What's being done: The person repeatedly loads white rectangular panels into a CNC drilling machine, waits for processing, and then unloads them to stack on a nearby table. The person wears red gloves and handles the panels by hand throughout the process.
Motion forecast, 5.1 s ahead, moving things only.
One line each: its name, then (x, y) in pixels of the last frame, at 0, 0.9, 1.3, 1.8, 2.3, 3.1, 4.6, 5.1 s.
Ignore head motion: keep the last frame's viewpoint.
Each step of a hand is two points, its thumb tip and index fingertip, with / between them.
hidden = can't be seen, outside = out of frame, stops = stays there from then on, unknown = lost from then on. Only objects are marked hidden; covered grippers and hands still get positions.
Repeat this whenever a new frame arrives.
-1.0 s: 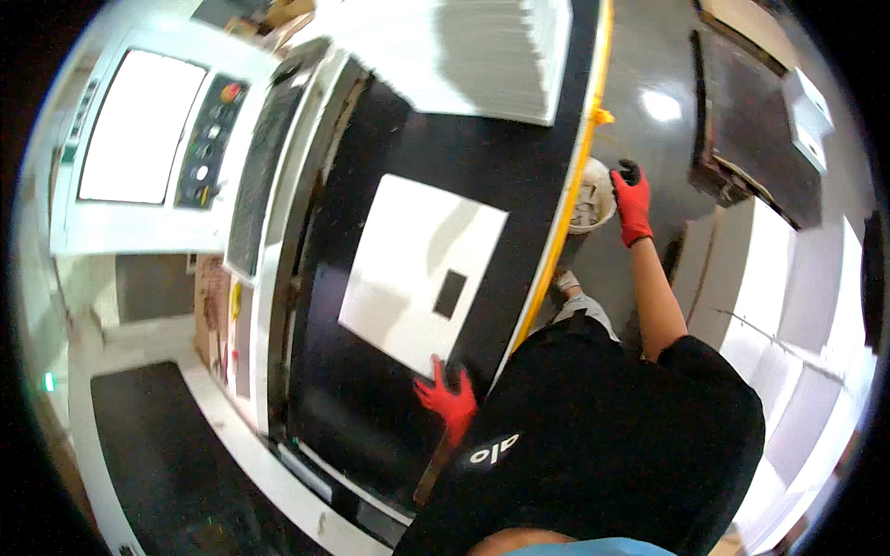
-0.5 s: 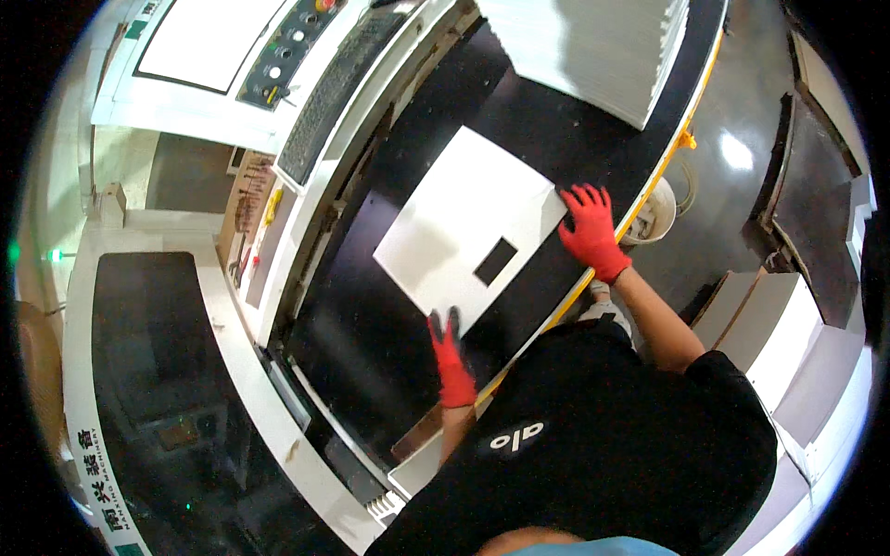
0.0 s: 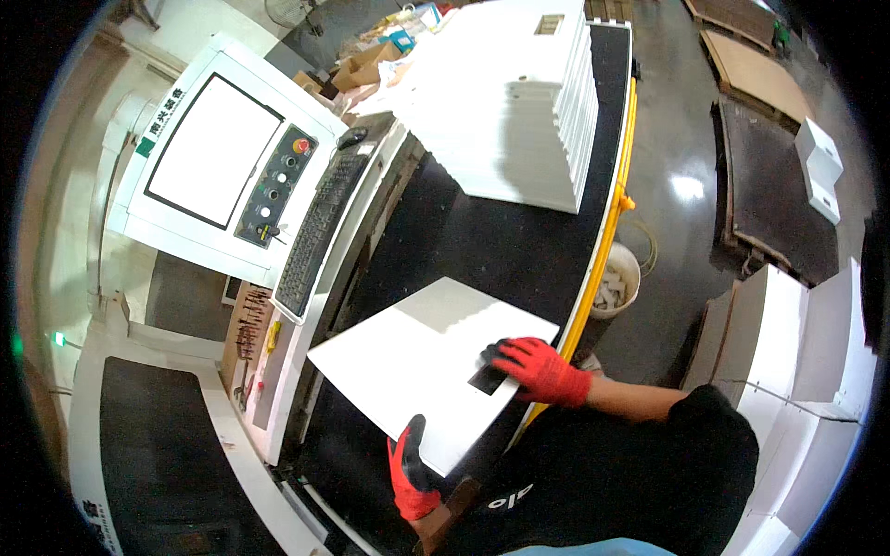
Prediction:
white panel with rectangular cutout: (431, 364) (495, 44) (501, 33) hidden hidden hidden hidden hidden
small stack of white panels with cutouts: (494, 49) (494, 49) (494, 49) (494, 49) (494, 49) (508, 52) (489, 37) (456, 41)
left hand: (408, 427)/(407, 408) (520, 399)/(498, 368) (514, 407)/(496, 383) (485, 343)/(458, 315) (460, 99)/(445, 99) (481, 88)/(438, 90) (387, 106)/(369, 105) (398, 126)/(382, 112)
right hand: (515, 388)/(493, 361) (597, 8)/(594, 11) (611, 231)/(621, 208) (729, 325)/(742, 320) (759, 283)/(763, 273) (613, 10)/outside outside outside

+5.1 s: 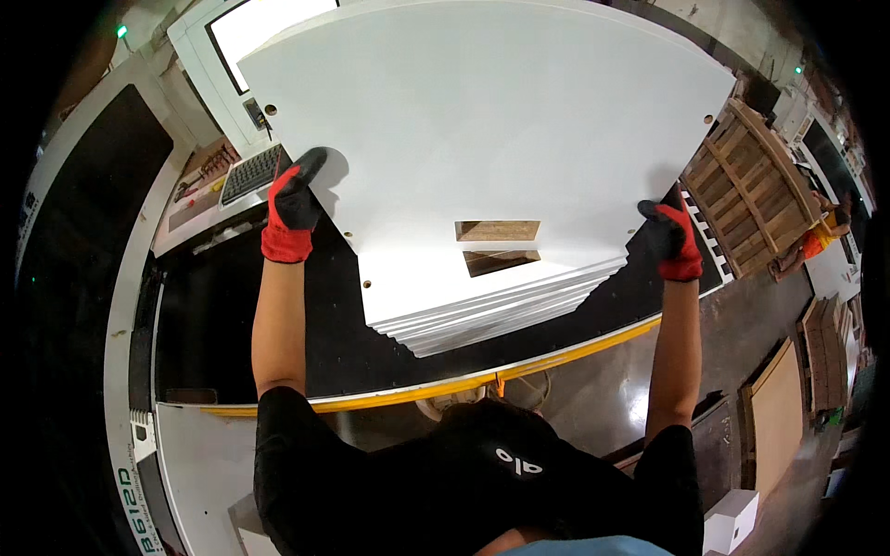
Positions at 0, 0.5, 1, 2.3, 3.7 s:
small stack of white panels with cutouts: (487, 132) (480, 140) (479, 142) (460, 120) (775, 460)
left hand: (303, 182)/(313, 154) (303, 201)/(315, 173) (332, 183)/(330, 166) unknown
right hand: (656, 210)/(650, 173) (663, 214)/(661, 187) (669, 215)/(674, 186) (593, 178)/(607, 148) (751, 526)/(756, 525)

